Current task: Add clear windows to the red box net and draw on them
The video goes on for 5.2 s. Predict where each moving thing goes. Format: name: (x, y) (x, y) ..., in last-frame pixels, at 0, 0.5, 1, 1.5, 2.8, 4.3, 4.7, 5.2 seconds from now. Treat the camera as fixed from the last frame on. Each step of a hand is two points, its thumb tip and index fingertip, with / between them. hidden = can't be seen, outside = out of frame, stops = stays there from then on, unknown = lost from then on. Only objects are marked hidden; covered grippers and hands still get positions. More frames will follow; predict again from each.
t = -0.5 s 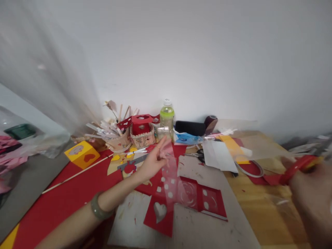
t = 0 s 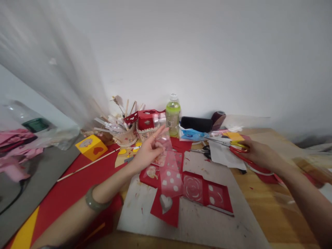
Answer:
clear plastic strip: (168, 159) (191, 156) (173, 188) (168, 183) (166, 180) (168, 177) stops
left hand: (166, 147)/(166, 123) (184, 158)/(191, 133) (163, 194)/(169, 198) (152, 224)/(158, 216) (148, 226)/(156, 215) (144, 218)/(151, 209) (145, 219)/(153, 204) (145, 223)/(153, 207)
right hand: (233, 148)/(237, 150) (188, 156)/(182, 145) (199, 197)/(181, 185) (180, 190)/(171, 187) (172, 188)/(161, 187) (172, 184)/(162, 185) (174, 183)/(163, 182) (175, 186)/(163, 189)

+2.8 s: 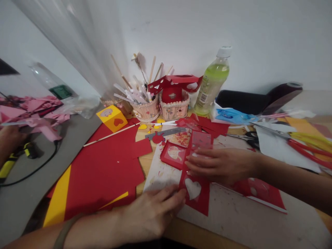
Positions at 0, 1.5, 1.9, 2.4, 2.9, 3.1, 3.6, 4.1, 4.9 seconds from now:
left hand: (175, 210)/(183, 200) (171, 201)/(177, 192) (172, 202)/(180, 188) (171, 206)/(180, 191) (172, 207)/(181, 194) (172, 207)/(182, 193) (175, 203)/(181, 193) (181, 197)/(178, 199) (187, 194)/(185, 192)

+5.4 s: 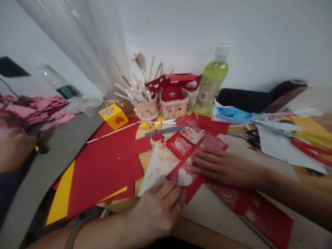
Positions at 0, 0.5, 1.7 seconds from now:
left hand: (180, 200)/(184, 190) (175, 194)/(180, 184) (183, 195)/(187, 183)

